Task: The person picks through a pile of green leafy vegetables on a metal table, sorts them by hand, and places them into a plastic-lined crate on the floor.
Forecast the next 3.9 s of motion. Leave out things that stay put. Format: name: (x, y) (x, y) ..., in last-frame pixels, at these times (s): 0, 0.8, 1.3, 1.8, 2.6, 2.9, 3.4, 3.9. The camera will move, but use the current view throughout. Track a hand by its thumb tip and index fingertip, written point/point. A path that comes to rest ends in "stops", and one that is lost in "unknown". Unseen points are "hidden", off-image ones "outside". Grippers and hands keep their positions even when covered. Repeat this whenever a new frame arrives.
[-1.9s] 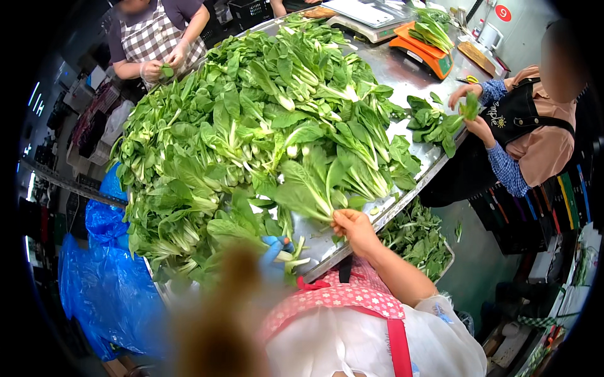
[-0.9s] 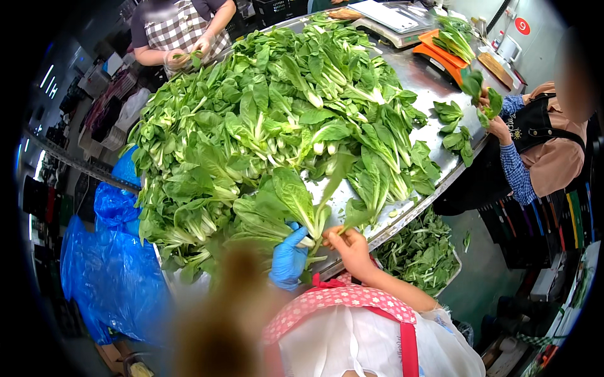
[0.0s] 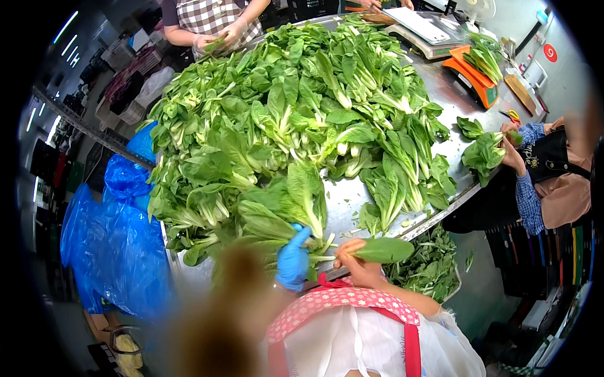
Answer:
bunch of bok choy: (271, 221) (271, 225) (274, 224) (273, 223) (284, 218) (287, 215) (288, 216) (302, 216)
bok choy head: (306, 196) (309, 208) (307, 200) (312, 203) (312, 203) (311, 205) hidden hidden
left hand: (308, 233)/(298, 224) (306, 240)/(301, 235) (306, 233)/(312, 229) (309, 234)/(305, 226) (314, 239)/(318, 226) (316, 236)/(324, 224) (316, 236)/(319, 222) (327, 245)/(325, 229)
right hand: (343, 255)/(339, 251) (324, 230)/(330, 225) (321, 257)/(319, 252) (323, 238)/(324, 232) (326, 244)/(334, 237) (325, 251)/(331, 244) (382, 223)/(395, 215) (338, 227)/(347, 231)

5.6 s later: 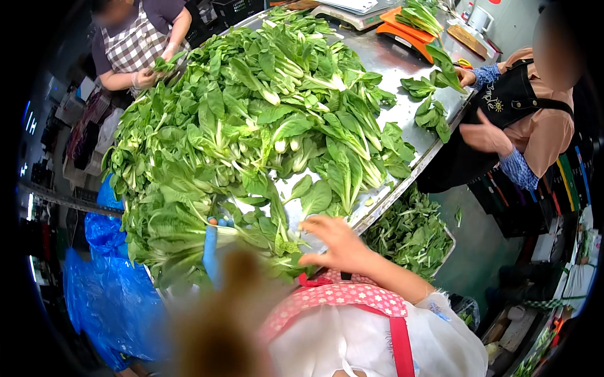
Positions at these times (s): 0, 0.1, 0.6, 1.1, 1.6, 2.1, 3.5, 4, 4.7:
bunch of bok choy: (179, 231) (189, 232) (244, 218) (268, 212) (247, 229) (247, 224) stops
bok choy head: (343, 175) (343, 175) (325, 186) (318, 193) (309, 200) (269, 205) (269, 208) hidden hidden
left hand: (212, 231)/(219, 220) (234, 233)/(241, 220) (279, 232)/(283, 224) (307, 220)/(306, 216) (291, 231)/(292, 226) (275, 230)/(277, 221) (275, 240)/(273, 229) (271, 241)/(273, 230) (253, 233)/(259, 224)
right hand: (308, 246)/(312, 233) (340, 218)/(352, 212) (337, 211)/(342, 207) (323, 227)/(327, 219) (315, 232)/(319, 224) (308, 248)/(307, 240) (290, 242)/(291, 236) (288, 252)/(285, 239) (361, 163)/(370, 152)

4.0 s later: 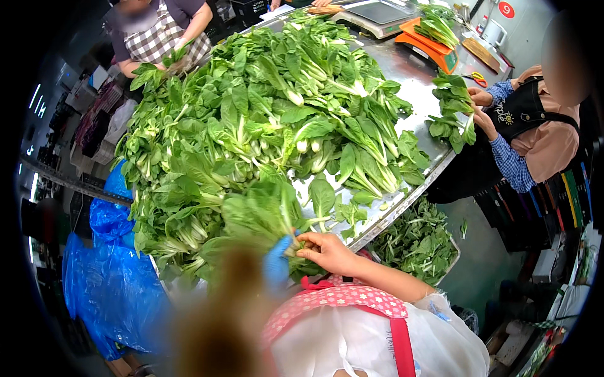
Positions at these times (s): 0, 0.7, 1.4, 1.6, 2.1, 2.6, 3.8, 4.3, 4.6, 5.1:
bunch of bok choy: (257, 217) (257, 220) (252, 212) (270, 217) (272, 218) (277, 213) (278, 216) (274, 218) (270, 215) (266, 215)
bok choy head: (368, 170) (368, 170) (336, 170) (330, 182) (300, 204) (309, 197) (319, 201) (316, 196) (309, 195) (299, 197)
left hand: (287, 239)/(289, 228) (267, 230)/(274, 222) (292, 237)/(289, 220) (303, 229)/(299, 215) (306, 229)/(304, 222) (307, 226)/(303, 218) (310, 233)/(309, 227) (311, 232)/(310, 222) (300, 229)/(304, 223) (293, 225)/(299, 221)
right hand: (302, 250)/(300, 238) (377, 168)/(386, 158) (347, 201)/(350, 198) (336, 215)/(343, 211) (322, 232)/(326, 228) (326, 231)/(330, 226) (325, 236)/(326, 232) (323, 224)/(328, 220) (319, 239)/(321, 232) (314, 263)/(312, 262)

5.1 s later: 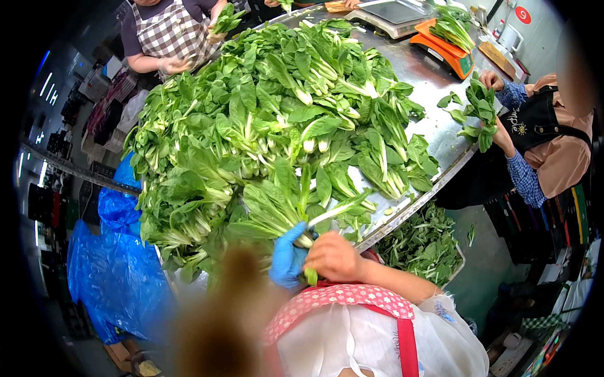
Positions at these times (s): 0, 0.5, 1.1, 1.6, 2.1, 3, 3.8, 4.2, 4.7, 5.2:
bunch of bok choy: (270, 213) (264, 211) (274, 215) (277, 213) (272, 215) (278, 211) (267, 215) (273, 214) (283, 208) (270, 210)
bok choy head: (304, 196) (305, 198) (287, 198) hidden hidden hidden hidden hidden hidden hidden
bok choy head: (347, 187) (347, 187) (347, 187) (347, 187) (347, 187) (348, 179) (295, 197) (299, 205) (310, 199) hidden
left hand: (296, 225)/(302, 220) (296, 230)/(293, 216) (298, 229)/(300, 214) (302, 227)/(312, 221) (297, 230)/(305, 223) (312, 227)/(314, 216) (293, 228)/(296, 221) (303, 236)/(300, 222) (305, 233)/(305, 224) (298, 231)/(293, 218)
right hand: (313, 264)/(310, 263) (313, 229)/(314, 219) (314, 236)/(315, 221) (319, 244)/(319, 229) (368, 205)/(373, 201) (347, 219)/(347, 207) (323, 226)/(324, 216) (311, 228)/(311, 227) (316, 232)/(318, 225) (327, 230)/(334, 217)

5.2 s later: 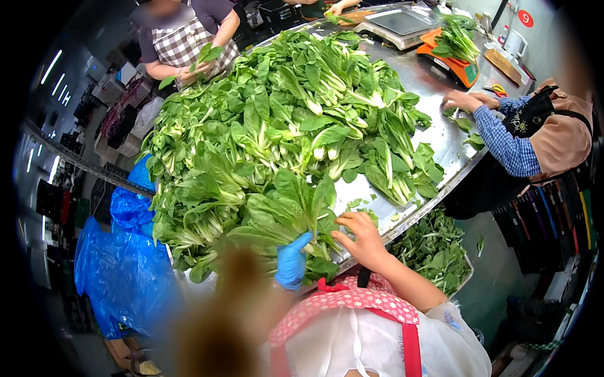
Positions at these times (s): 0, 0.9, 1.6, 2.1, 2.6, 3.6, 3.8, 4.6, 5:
bunch of bok choy: (281, 213) (314, 228) (289, 207) (281, 209) (284, 209) (286, 213) (286, 208) (262, 205) (263, 204)
bok choy head: (383, 177) (383, 177) (383, 177) (379, 171) (353, 180) (327, 184) (313, 190) (274, 191) (274, 189)
left hand: (308, 234)/(303, 222) (314, 246)/(312, 233) (315, 233)/(309, 221) (302, 244)/(299, 231) (313, 229)/(316, 220) (320, 226)/(322, 218) (313, 226)/(314, 222) (286, 219)/(289, 211) (291, 223)/(294, 217)
right hand: (335, 233)/(342, 222) (332, 246)/(332, 237) (377, 213)/(382, 208) (386, 205)/(386, 209) (363, 215)/(358, 215) (338, 230)/(337, 220) (334, 237)/(332, 224) (326, 235)/(331, 225) (326, 249)/(328, 243)

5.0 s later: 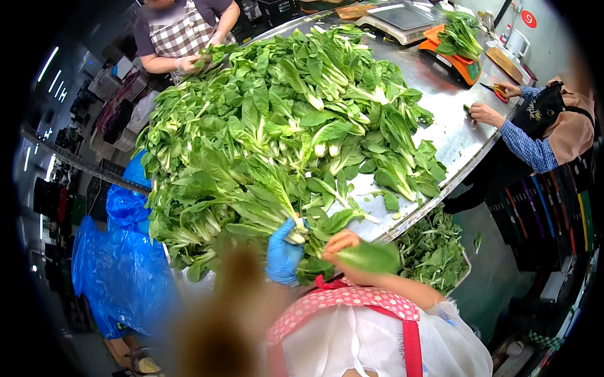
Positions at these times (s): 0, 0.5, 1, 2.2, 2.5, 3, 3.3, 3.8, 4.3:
bunch of bok choy: (262, 203) (284, 206) (286, 208) (320, 196) (358, 172) (427, 145) (464, 113) (458, 114) (465, 117)
bok choy head: (274, 188) (300, 192) (307, 195) hidden hidden hidden hidden hidden hidden
left hand: (291, 222)/(294, 215) (307, 232)/(306, 221) (311, 231)/(311, 226) (334, 229)/(332, 217) (357, 215)/(361, 204) (435, 189)/(428, 150) (424, 175)/(423, 149) (390, 201)/(394, 190) (379, 234)/(382, 225)
right hand: (327, 250)/(329, 243) (319, 233)/(319, 226) (323, 234)/(319, 229) (350, 213)/(351, 201) (369, 214)/(373, 189) (431, 152)/(419, 150) (458, 117)/(460, 116) (459, 130)/(478, 110) (403, 200)/(411, 195)

